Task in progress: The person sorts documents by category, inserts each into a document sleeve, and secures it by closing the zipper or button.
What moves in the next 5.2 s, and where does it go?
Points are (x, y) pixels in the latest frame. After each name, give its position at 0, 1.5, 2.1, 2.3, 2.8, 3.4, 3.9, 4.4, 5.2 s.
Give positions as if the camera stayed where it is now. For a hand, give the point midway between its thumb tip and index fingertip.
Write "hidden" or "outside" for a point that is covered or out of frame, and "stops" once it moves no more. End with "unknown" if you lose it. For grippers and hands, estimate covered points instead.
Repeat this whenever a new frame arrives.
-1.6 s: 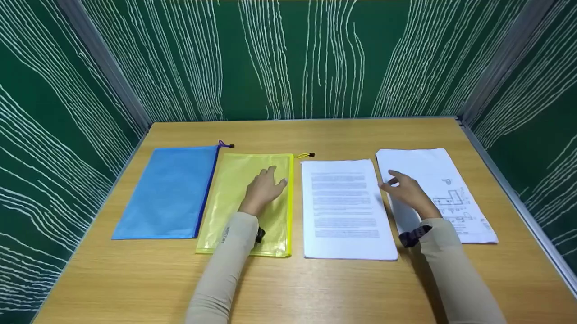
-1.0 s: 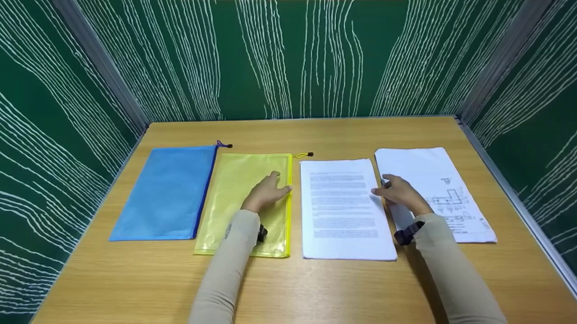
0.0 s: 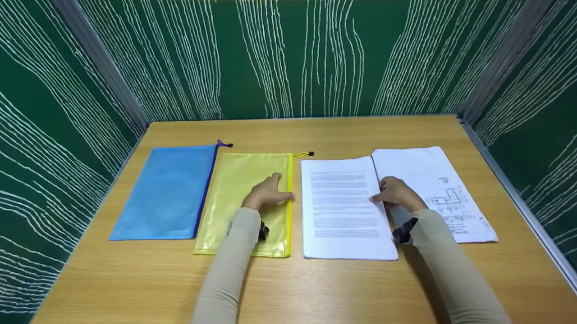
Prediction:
white printed text document: (345, 207) (347, 205) (344, 198) (343, 195) (340, 194) (334, 192) (331, 194) stops
right hand: (386, 194) (388, 185) (388, 181) (387, 179) (383, 176) (378, 175) (376, 177) (376, 179) (373, 175)

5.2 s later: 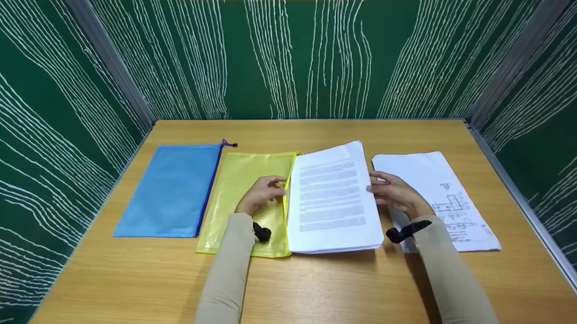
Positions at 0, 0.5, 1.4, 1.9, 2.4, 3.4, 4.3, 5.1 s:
white printed text document: (332, 197) (331, 197) (328, 196) (328, 198) (327, 201) (326, 194) (317, 196) (306, 196)
right hand: (378, 179) (376, 178) (374, 177) (373, 180) (372, 184) (372, 179) (364, 181) (355, 185)

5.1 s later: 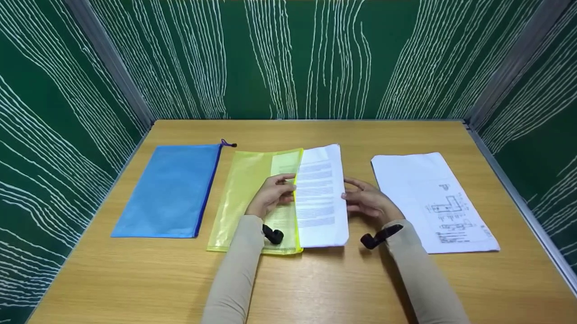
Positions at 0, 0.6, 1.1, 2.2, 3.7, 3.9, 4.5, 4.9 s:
white printed text document: (306, 197) (300, 198) (297, 198) (287, 200) (278, 201) (276, 201) (273, 202) (271, 201)
right hand: (354, 185) (348, 186) (346, 186) (336, 186) (325, 188) (324, 189) stops

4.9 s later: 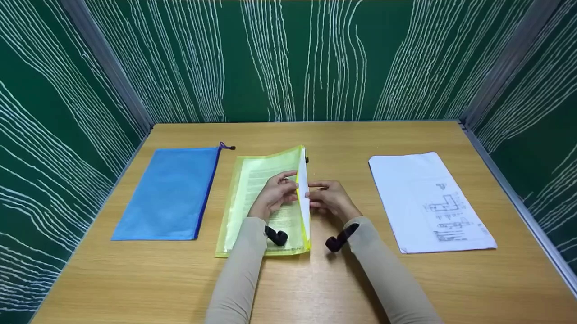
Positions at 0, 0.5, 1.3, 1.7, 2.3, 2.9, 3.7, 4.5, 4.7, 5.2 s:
left hand: (311, 177) (310, 177) (311, 176) (311, 177) (310, 180) (311, 182) (316, 182) (304, 162) stops
right hand: (317, 188) (317, 188) (313, 190) (312, 190) (317, 191) (324, 188) (331, 183) (335, 168) (333, 164) (331, 158)

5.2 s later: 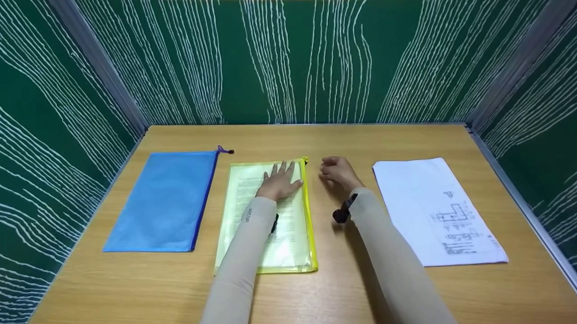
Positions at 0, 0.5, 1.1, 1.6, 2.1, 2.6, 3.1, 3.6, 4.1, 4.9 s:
right hand: (334, 163) (324, 158) (318, 157) (319, 161) (326, 162) (332, 166) (332, 169) (332, 172) (332, 174) (335, 179)

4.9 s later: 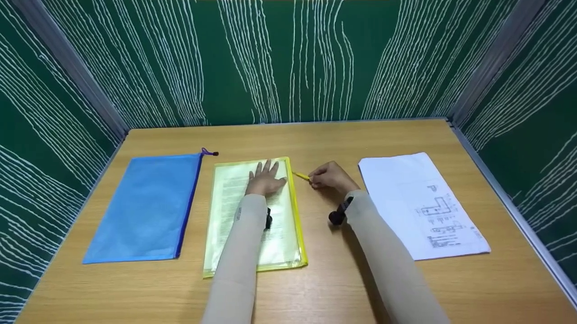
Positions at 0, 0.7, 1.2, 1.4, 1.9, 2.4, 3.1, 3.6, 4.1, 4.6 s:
right hand: (321, 177) (322, 182) (323, 182) (323, 184) (326, 189) (327, 194) (332, 201) (335, 209) (341, 218) (349, 230)

